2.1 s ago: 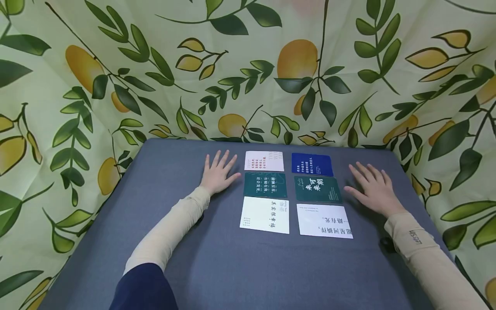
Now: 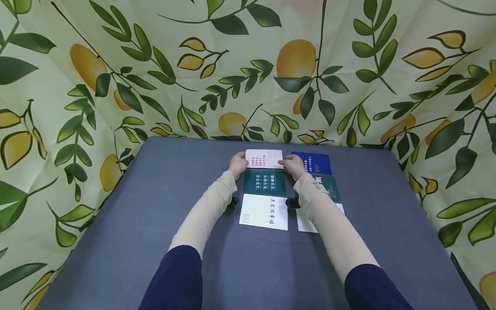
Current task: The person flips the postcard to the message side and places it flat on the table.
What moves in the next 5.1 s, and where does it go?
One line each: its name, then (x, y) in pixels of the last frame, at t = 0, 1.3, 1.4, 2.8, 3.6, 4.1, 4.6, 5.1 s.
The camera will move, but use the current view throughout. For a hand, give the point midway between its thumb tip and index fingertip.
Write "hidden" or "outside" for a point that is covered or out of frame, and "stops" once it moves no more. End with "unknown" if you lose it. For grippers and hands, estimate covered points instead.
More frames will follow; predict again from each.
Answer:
pale pink postcard with red text: (264, 159) (268, 151) (269, 150) (267, 159) stops
left hand: (247, 157) (253, 147) (253, 147) (253, 164) (251, 163) (260, 154) (286, 150) unknown
right hand: (286, 159) (290, 147) (291, 148) (287, 169) (289, 161) (304, 154) (327, 156) (337, 161)

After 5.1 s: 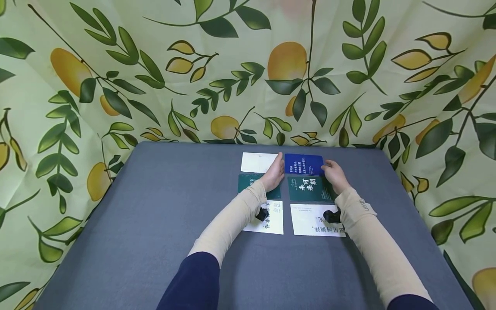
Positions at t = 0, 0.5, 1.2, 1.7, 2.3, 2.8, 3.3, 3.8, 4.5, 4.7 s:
blue postcard: (304, 164) (303, 165) (303, 157) (301, 156) (300, 152) (302, 156) (303, 161) (304, 164) stops
right hand: (330, 162) (330, 163) (332, 156) (329, 153) (326, 152) (326, 158) (326, 166) (328, 168) stops

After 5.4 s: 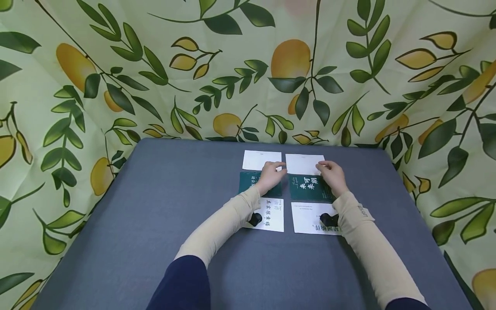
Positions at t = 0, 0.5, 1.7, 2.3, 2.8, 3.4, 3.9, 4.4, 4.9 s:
green postcard with three lines of text: (260, 184) (260, 184) (261, 183) (263, 181) (264, 179) (266, 175) stops
left hand: (288, 167) (274, 168) (251, 175) (251, 177) (246, 179) (246, 174) (246, 174) (245, 173) (248, 176)
right hand: (322, 164) (304, 163) (277, 183) (282, 181) (285, 181) (291, 172) (292, 173) (294, 173) (290, 172)

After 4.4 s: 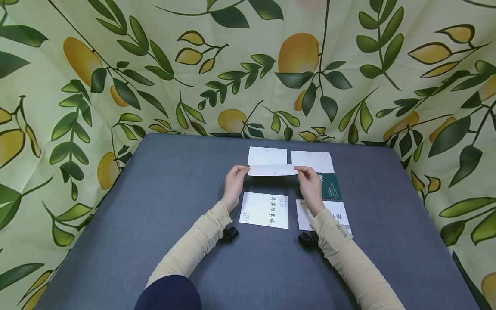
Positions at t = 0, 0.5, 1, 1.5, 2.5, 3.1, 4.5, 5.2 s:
green postcard with three lines of text: (273, 171) (271, 169) (267, 177) (267, 181) stops
left hand: (251, 169) (254, 173) (252, 178) (253, 179) (253, 178) (265, 169) (303, 183) (299, 181)
right hand: (300, 170) (296, 170) (287, 178) (287, 183) (287, 183) (292, 175) (344, 179) (346, 182)

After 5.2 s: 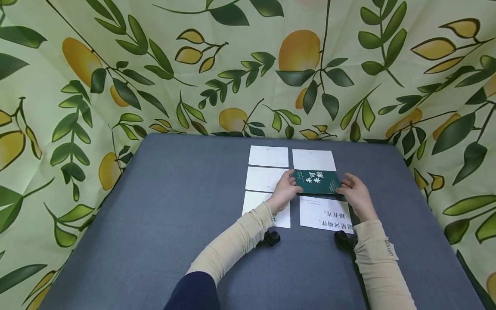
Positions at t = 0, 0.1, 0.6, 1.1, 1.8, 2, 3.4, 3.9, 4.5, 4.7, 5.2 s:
left hand: (301, 180) (300, 180) (297, 180) (296, 175) (297, 172) (296, 172) (306, 186) (304, 187) (302, 191) stops

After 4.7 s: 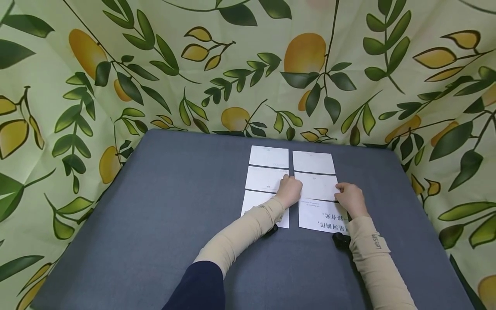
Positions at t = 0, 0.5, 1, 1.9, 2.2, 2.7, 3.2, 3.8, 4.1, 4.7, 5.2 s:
white postcard with black calligraphy: (265, 209) (265, 209) (265, 209) (265, 209) (265, 209) (265, 209) (265, 209) (268, 209) (268, 208) (272, 203) (273, 199)
left hand: (302, 192) (302, 192) (303, 192) (304, 188) (301, 179) (276, 176) (259, 189) (254, 203) (251, 202) (253, 200) (252, 192)
right hand: (342, 191) (343, 191) (343, 192) (346, 185) (342, 181) (325, 183) (302, 194) (294, 207) (294, 209) (298, 207) (300, 199)

